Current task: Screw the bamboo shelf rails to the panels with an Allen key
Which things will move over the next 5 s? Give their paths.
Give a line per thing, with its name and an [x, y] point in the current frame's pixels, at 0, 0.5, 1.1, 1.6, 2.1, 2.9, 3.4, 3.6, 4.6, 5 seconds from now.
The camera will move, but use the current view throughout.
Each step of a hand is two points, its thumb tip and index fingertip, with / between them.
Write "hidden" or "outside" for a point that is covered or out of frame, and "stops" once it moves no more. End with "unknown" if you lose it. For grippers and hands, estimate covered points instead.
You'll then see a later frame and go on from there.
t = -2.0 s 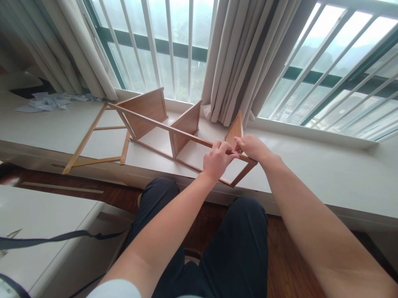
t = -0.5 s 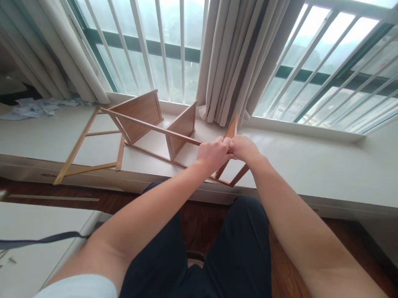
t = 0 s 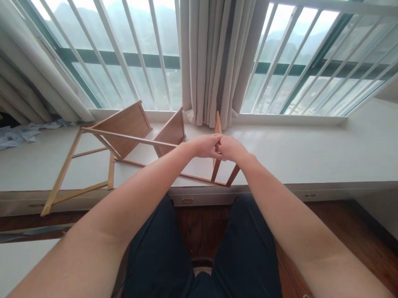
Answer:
bamboo shelf frame: [151, 147] [152, 145] [160, 141] [165, 139] [173, 136] [178, 137] [181, 137] [180, 137] [178, 138] [176, 138]
bamboo shelf panel: [218, 126] [215, 130] [220, 128] [229, 126] [231, 123] [234, 123] [235, 124] [234, 123] stops
silver Allen key: hidden hidden [241, 150] [248, 144] [245, 149] [239, 157] [240, 158] [238, 157] [236, 155] [236, 154]
left hand: [225, 160]/[225, 145] [227, 159]/[222, 150] [227, 159]/[223, 152] [230, 154]/[225, 149] [233, 147]/[229, 144] [236, 145]/[231, 143] [237, 144]/[232, 143] [237, 143]/[232, 142] [234, 135]/[231, 140] [225, 135]/[231, 139]
right hand: [217, 145]/[216, 150] [220, 148]/[219, 155] [241, 136]/[236, 139] [259, 135]/[250, 137] unknown

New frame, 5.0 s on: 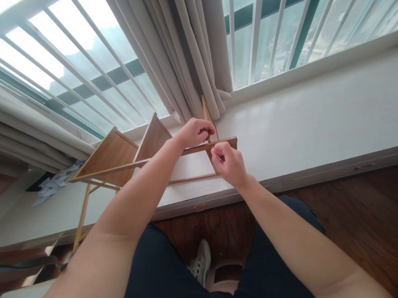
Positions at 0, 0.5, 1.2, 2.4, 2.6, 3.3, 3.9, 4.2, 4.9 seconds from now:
silver Allen key: [221, 158] hidden hidden hidden hidden [215, 152] [216, 155] [215, 153] [214, 153]
left hand: [204, 135]/[214, 136] [205, 136]/[215, 140] [204, 137]/[214, 142] [206, 140]/[213, 144] [212, 138]/[214, 145] [219, 145]/[215, 146] [219, 145]/[214, 147] [219, 145]/[214, 147] [219, 136]/[215, 144]
right hand: [214, 154]/[214, 155] [211, 154]/[207, 154] [207, 154]/[202, 158] [212, 160]/[206, 164] [209, 159]/[205, 162] [209, 153]/[215, 155] [211, 154]/[223, 167] [213, 156]/[224, 168] [212, 157]/[210, 168]

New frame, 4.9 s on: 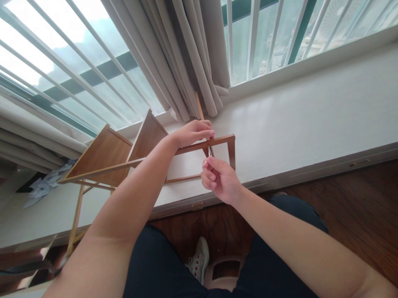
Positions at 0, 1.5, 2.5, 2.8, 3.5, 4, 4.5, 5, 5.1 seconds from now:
bamboo shelf frame: [136, 163] [137, 161] [141, 159] [143, 158] [139, 163] stops
bamboo shelf panel: [201, 112] [202, 111] [203, 124] stops
left hand: [216, 134]/[211, 143] [217, 132]/[215, 140] [202, 143]/[211, 138] [202, 148]/[209, 141] [204, 155]/[210, 145] [204, 156]/[212, 164] [209, 154]/[216, 157] [210, 152]/[214, 154] [210, 152]/[214, 154]
right hand: [208, 157]/[206, 168] [209, 154]/[213, 164] [211, 154]/[215, 166] [208, 152]/[211, 165] [209, 154]/[213, 166] [210, 154]/[213, 167] [210, 157]/[214, 172] [211, 168]/[220, 179] [210, 168]/[219, 176]

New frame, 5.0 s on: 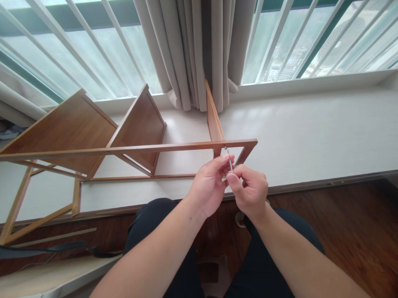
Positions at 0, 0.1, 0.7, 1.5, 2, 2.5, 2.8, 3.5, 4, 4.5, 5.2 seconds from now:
right hand: [229, 175]/[234, 189] [226, 175]/[233, 186] [227, 171]/[231, 181] [241, 165]/[230, 182] [231, 171]/[232, 182] [225, 172]/[234, 178] [227, 170]/[232, 177] [232, 170]/[231, 177] [227, 170]/[231, 175] [230, 168]/[230, 175] [239, 165]/[231, 174]

